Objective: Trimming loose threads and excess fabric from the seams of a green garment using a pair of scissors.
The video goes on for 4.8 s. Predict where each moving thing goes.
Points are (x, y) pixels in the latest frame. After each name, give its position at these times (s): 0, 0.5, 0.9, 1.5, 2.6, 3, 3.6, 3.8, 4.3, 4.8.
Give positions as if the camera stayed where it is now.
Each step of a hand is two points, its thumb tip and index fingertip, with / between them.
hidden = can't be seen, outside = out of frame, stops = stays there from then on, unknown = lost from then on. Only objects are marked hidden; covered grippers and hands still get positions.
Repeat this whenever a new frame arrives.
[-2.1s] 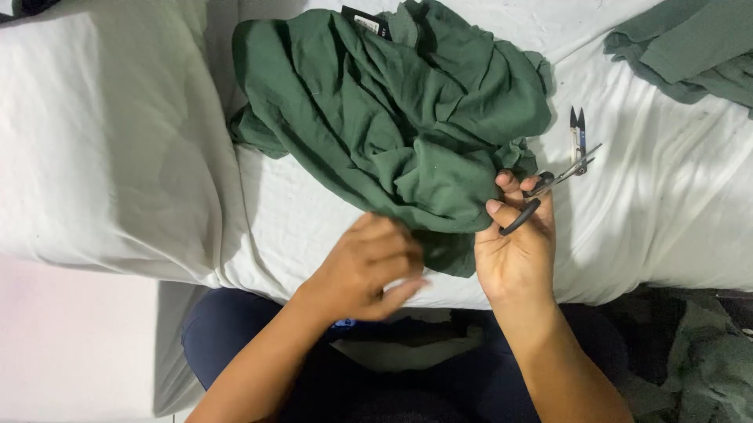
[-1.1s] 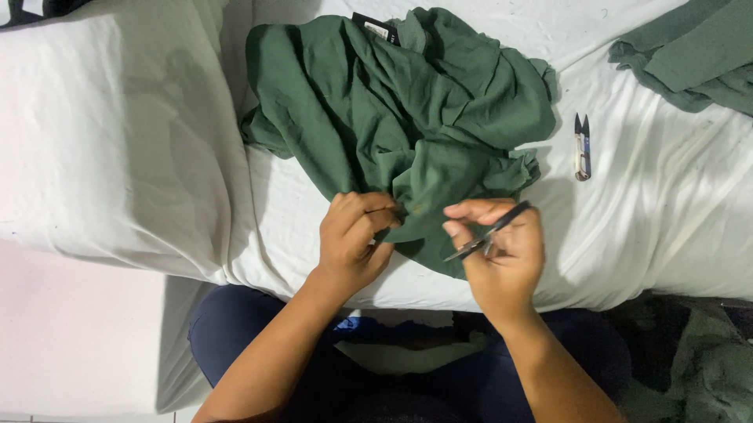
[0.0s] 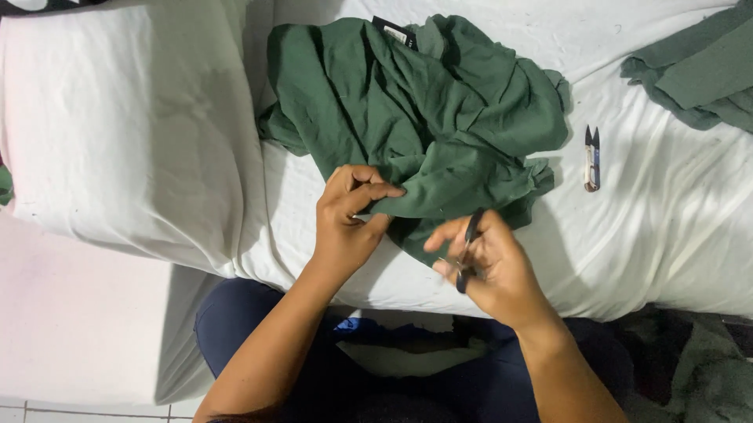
green garment with black tag: (418, 135) (417, 141) (426, 139) (428, 154) (428, 154) (426, 154) stops
black-handled scissors: (464, 253) (492, 227) (577, 211) (567, 195) (509, 220) (480, 236) (451, 240) (471, 236) (449, 238) (448, 239)
left hand: (393, 195)/(395, 196) (407, 212)/(401, 202) (366, 178)/(374, 180) (385, 192)/(390, 202) (416, 222)/(389, 221) (402, 217)/(392, 200) (408, 223)/(396, 200) stops
right hand: (434, 264)/(452, 246) (460, 214)/(497, 215) (530, 198)/(580, 199) (514, 209)/(544, 196) (463, 230)/(504, 228) (456, 262)/(494, 246) (447, 266)/(474, 245) (454, 248)/(494, 254) (445, 267)/(481, 244) (451, 264)/(484, 248)

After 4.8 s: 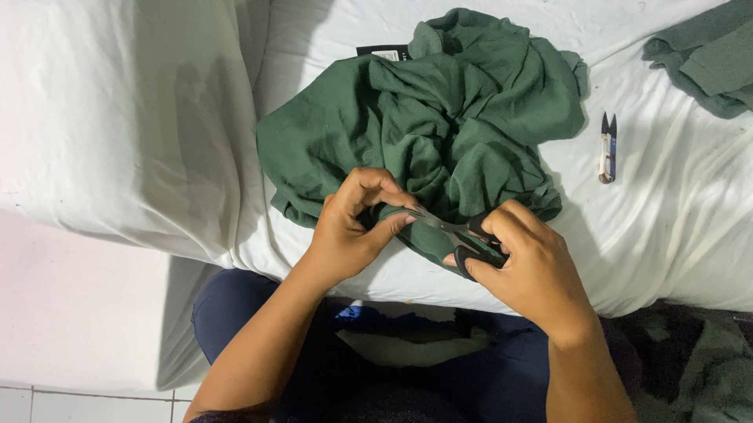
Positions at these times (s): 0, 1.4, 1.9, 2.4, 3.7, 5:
black-handled scissors: (453, 233) (560, 198) (557, 195) (560, 212) (525, 197) (521, 213)
left hand: (411, 217)/(395, 194) (405, 192)/(399, 189) (386, 185)/(385, 202) (394, 190)/(382, 183) (364, 185)/(340, 173) (403, 207)/(376, 186)
right hand: (455, 259)/(491, 243) (515, 200)/(552, 191) (510, 203)/(544, 193) (527, 203)/(568, 203) (480, 193)/(505, 188) (469, 204)/(511, 199)

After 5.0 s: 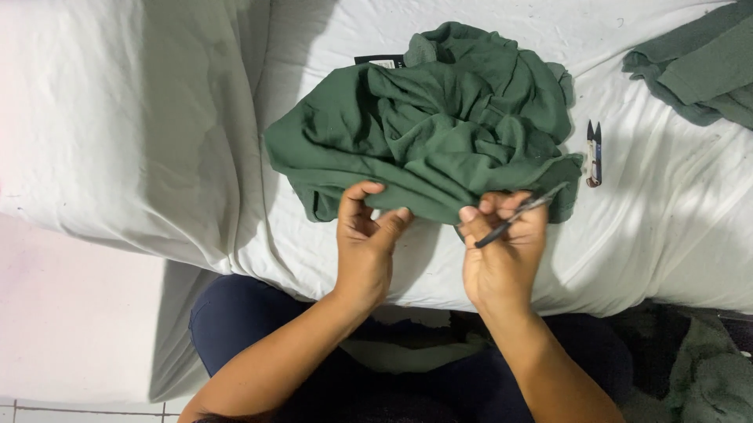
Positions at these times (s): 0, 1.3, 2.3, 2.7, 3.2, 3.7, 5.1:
green garment with black tag: (429, 132) (446, 138) stops
black-handled scissors: (518, 215) (612, 204) (523, 212) (473, 224) (443, 236) (439, 234) (475, 248)
left hand: (404, 211)/(378, 191) (428, 210)/(429, 195) (411, 206)/(405, 200) (400, 209)/(399, 207) (401, 206)/(389, 204) (402, 209)/(392, 208) (394, 202)/(390, 209)
right hand: (468, 207)/(508, 201) (545, 199)/(585, 201) (481, 220)/(499, 223) (452, 241)/(484, 229) (442, 259)/(468, 245) (438, 256)/(464, 248) (451, 255)/(457, 254)

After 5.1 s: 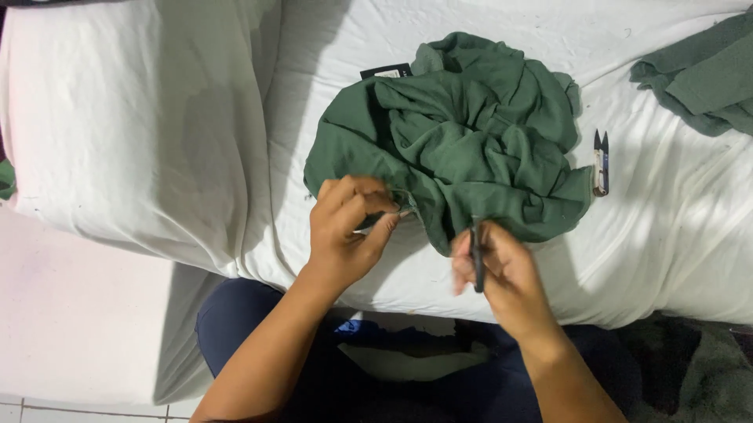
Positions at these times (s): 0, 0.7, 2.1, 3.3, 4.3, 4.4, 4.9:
green garment with black tag: (449, 141) (459, 138) (456, 148) (469, 146) stops
black-handled scissors: (478, 253) (539, 218) (482, 233) (533, 212) stops
left hand: (397, 206)/(393, 213) (446, 247)/(458, 248) (407, 187)/(408, 181) (428, 200)/(429, 201) (429, 201)/(422, 192) (438, 203)/(424, 201) (418, 215)/(415, 223)
right hand: (453, 259)/(460, 258) (492, 240)/(488, 221) (441, 255)/(461, 225) (483, 240)/(503, 211) (477, 245)/(498, 214) (478, 246)/(495, 218) (483, 241)/(500, 213)

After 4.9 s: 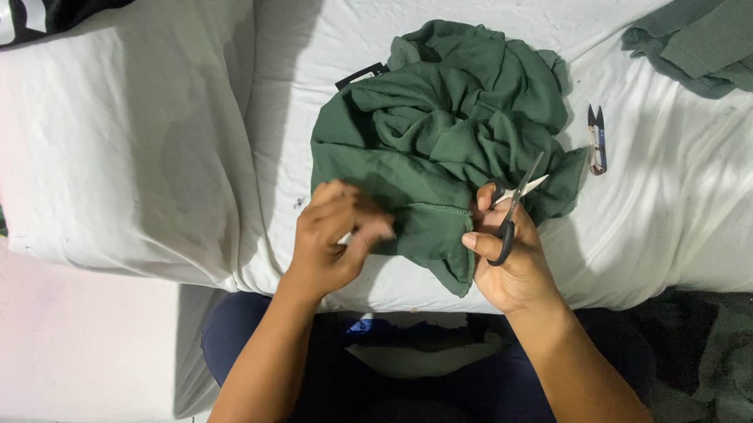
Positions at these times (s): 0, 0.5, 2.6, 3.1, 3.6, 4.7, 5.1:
green garment with black tag: (444, 143) (441, 143) (433, 149) stops
black-handled scissors: (513, 204) (479, 224) (523, 180) (521, 151) (537, 159) (433, 243) (451, 208)
left hand: (394, 220)/(392, 230) (419, 220)/(419, 203) unknown
right hand: (468, 238)/(485, 208) (443, 246)/(466, 218) (473, 200)/(489, 181) (469, 184)/(490, 164) (485, 179)/(503, 168) (413, 250)/(437, 221) (422, 219)/(454, 202)

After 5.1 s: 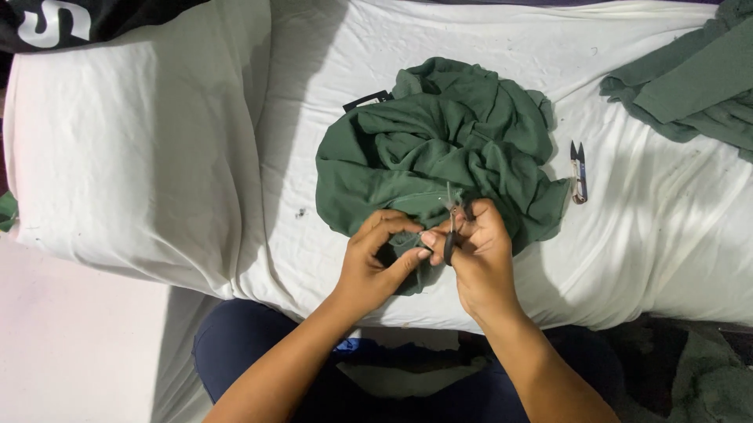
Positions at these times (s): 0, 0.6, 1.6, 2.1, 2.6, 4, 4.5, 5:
black-handled scissors: (454, 223) (457, 237) (543, 217) (573, 206) (519, 201) (466, 240) (462, 227) (464, 231)
left hand: (427, 251)/(420, 229) (410, 234)/(413, 243) (412, 242)/(420, 224) (366, 220)/(363, 208) (369, 218)/(349, 200) (402, 233)/(395, 214) (416, 245)/(416, 236) (408, 236)/(408, 229)
right hand: (427, 232)/(457, 218) (424, 247)/(454, 223) (498, 210)/(536, 202) (520, 205)/(567, 192) (487, 221)/(516, 196) (430, 234)/(462, 224) (434, 231)/(458, 221) (434, 243)/(463, 221)

